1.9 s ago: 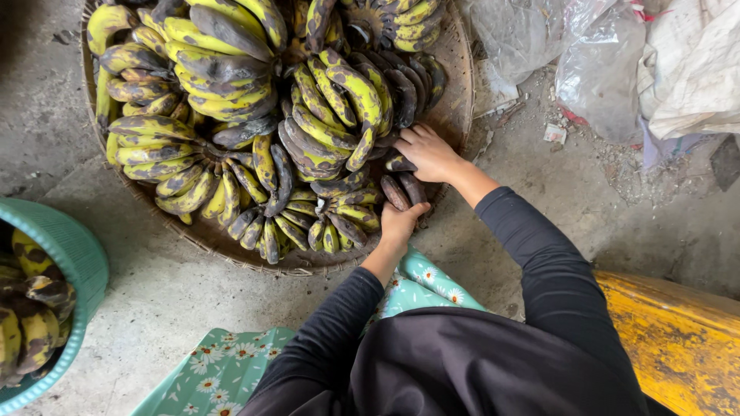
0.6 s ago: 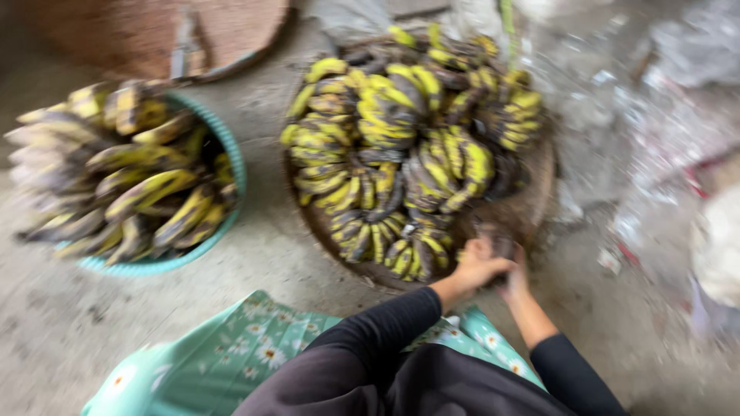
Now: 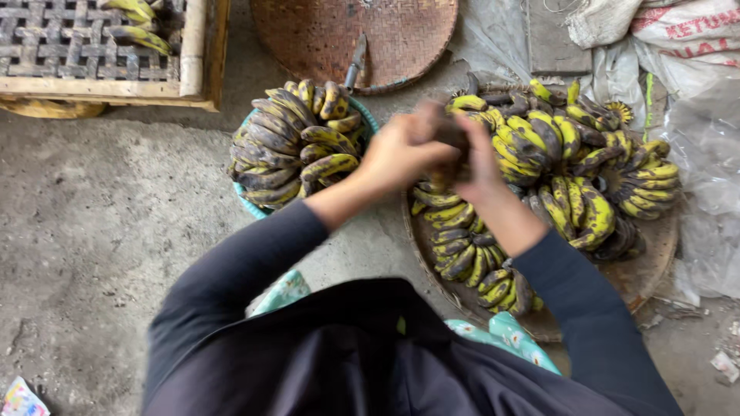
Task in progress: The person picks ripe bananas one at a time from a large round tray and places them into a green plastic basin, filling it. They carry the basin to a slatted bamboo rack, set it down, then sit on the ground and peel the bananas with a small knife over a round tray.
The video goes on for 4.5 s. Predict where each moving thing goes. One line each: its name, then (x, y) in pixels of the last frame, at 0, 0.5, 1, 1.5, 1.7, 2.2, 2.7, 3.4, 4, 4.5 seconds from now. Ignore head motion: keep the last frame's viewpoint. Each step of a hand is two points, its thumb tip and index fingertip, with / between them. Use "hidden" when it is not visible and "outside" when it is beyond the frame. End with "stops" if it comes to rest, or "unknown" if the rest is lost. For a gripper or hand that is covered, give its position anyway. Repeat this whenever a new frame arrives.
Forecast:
handful of dark overripe bananas: (442, 139) (320, 136) (296, 138) (320, 153) (326, 152) (318, 148) (320, 151) (274, 161) stops
single dark banana: hidden hidden hidden hidden (534, 262) (430, 131) hidden hidden hidden hidden
bunch of blackened bananas: (622, 239) (622, 239) (622, 239) (622, 239) (622, 239) (622, 239) (622, 239) (610, 251) (606, 254) (599, 265)
left hand: (443, 157)/(426, 143) (334, 170)/(289, 110) (322, 157)/(294, 95) (322, 178)/(312, 128) (324, 184)/(313, 115) (326, 182)/(317, 117) (323, 186)/(312, 123) (293, 185)/(292, 184) (288, 189)/(285, 182) (287, 185)/(279, 186)
right hand: (458, 121)/(436, 128) (354, 105)/(340, 94) (307, 144)/(313, 105) (563, 263)/(572, 255) (526, 274)/(545, 263) (422, 144)/(439, 122) (474, 164)/(477, 158) (615, 268)/(582, 273) (631, 283)/(589, 267) (587, 281)/(587, 273)

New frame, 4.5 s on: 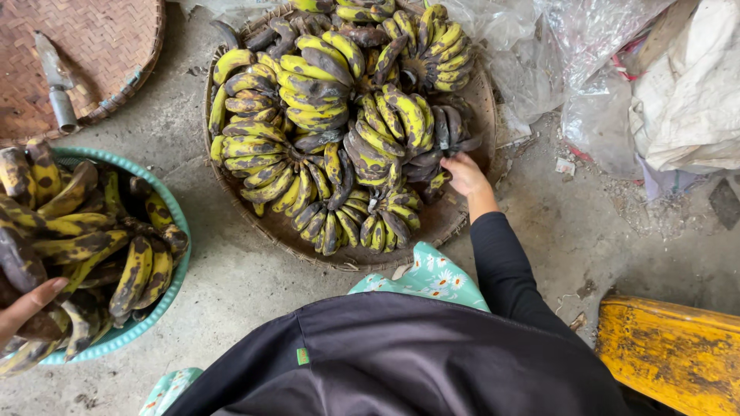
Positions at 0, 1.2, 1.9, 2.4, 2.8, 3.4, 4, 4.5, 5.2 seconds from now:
green plastic basin: (75, 257) (75, 257) (75, 257) (75, 257) (91, 235) (50, 285) hidden hidden hidden
handful of dark overripe bananas: (17, 272) outside outside outside stops
bunch of blackened bananas: (445, 139) (174, 86) outside outside stops
left hand: (77, 272)/(76, 274) (109, 235)/(20, 169) (121, 221)/(28, 153) (134, 243)/outside outside outside/(17, 325) outside unknown
right hand: (443, 159)/(441, 151) (148, 85)/(174, 68) outside (220, 122)/(226, 99) (192, 107)/(196, 126) (113, 114)/(132, 151) unknown

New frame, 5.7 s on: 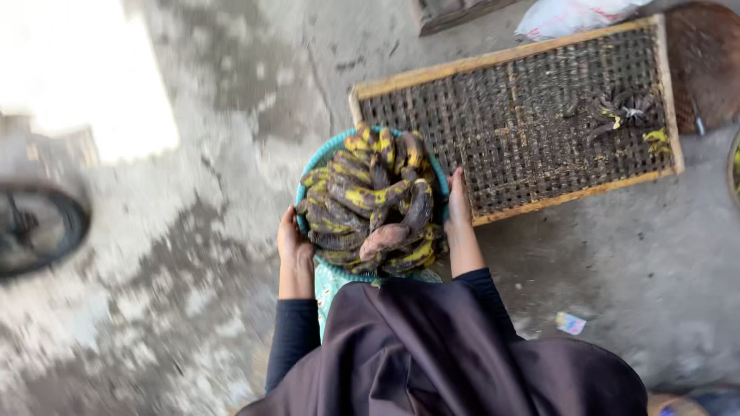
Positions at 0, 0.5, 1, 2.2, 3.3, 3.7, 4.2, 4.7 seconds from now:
green plastic basin: (372, 203) (361, 108) (397, 76) (435, 58) (369, 53) (368, 65) (368, 73) (375, 65)
left hand: (290, 200)/(308, 195) (303, 65)/(321, 77) (385, 14)/(393, 31) (482, 101)/(470, 97) (386, 87)/(388, 83) (381, 95)/(387, 96) (383, 105)/(390, 115) (374, 85)/(378, 107)
right hand: (464, 161)/(445, 178) (455, 159)/(430, 150) (443, 171)/(431, 153) (336, 40)/(360, 45) (320, 19)/(336, 29) (315, 40)/(332, 48) (318, 57)/(334, 72) (336, 63)/(319, 65)

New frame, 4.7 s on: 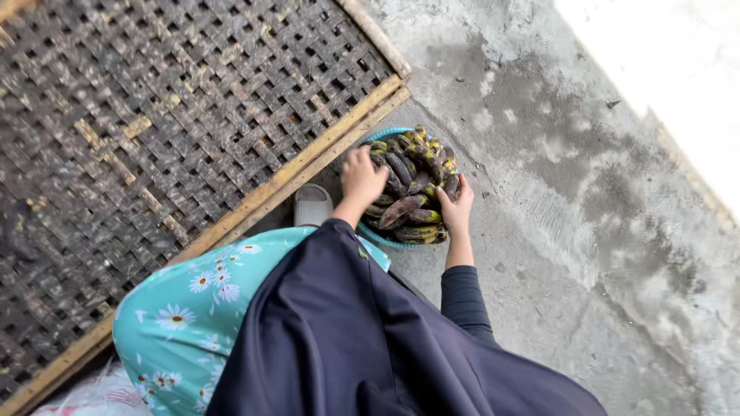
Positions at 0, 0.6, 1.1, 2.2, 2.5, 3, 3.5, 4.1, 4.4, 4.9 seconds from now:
left hand: (387, 168)/(367, 144) (398, 183)/(393, 151) (412, 207)/(405, 161) outside outside outside outside outside outside outside
right hand: (447, 181)/(465, 170) (416, 187)/(422, 179) (442, 187)/(453, 167) unknown

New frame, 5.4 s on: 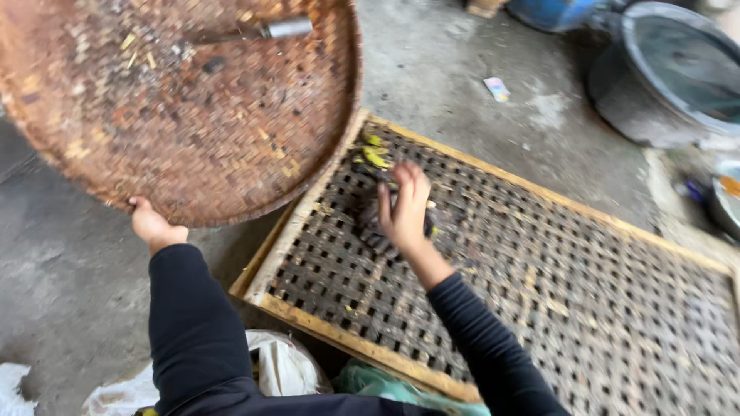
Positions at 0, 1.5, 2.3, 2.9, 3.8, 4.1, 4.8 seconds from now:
round brown woven tray: (179, 81) outside outside stops
small knife: (257, 31) outside outside outside outside outside outside
left hand: (126, 183)/(142, 181) outside outside outside outside outside outside
right hand: (380, 186)/(390, 168) outside outside outside outside outside outside

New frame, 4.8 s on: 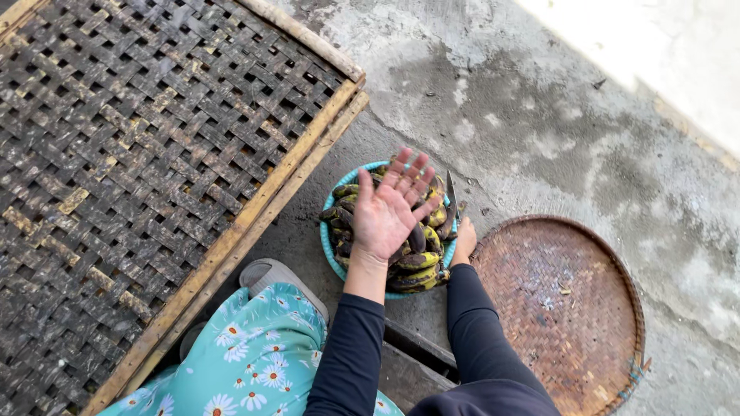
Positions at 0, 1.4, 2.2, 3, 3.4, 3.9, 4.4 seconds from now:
small knife: (452, 202) (474, 240) (506, 263) (469, 292) (475, 264) (496, 272) (511, 272)
yellow-green mottled banana: hidden (483, 216) (459, 238) (455, 267) (446, 266) (457, 268) (434, 227)
left hand: (360, 169)/(408, 151) (486, 235)/(486, 205) (453, 245)/(466, 224) (457, 273)/(473, 253) (458, 274)/(469, 259) (455, 277)/(475, 260) (419, 212)/(433, 200)
right hand: (445, 228)/(460, 222) (456, 262)/(474, 258) (479, 272)/(494, 274) (470, 328)/(518, 285) (475, 303)/(499, 270) (515, 281)/(477, 271) (528, 262)/(518, 269)

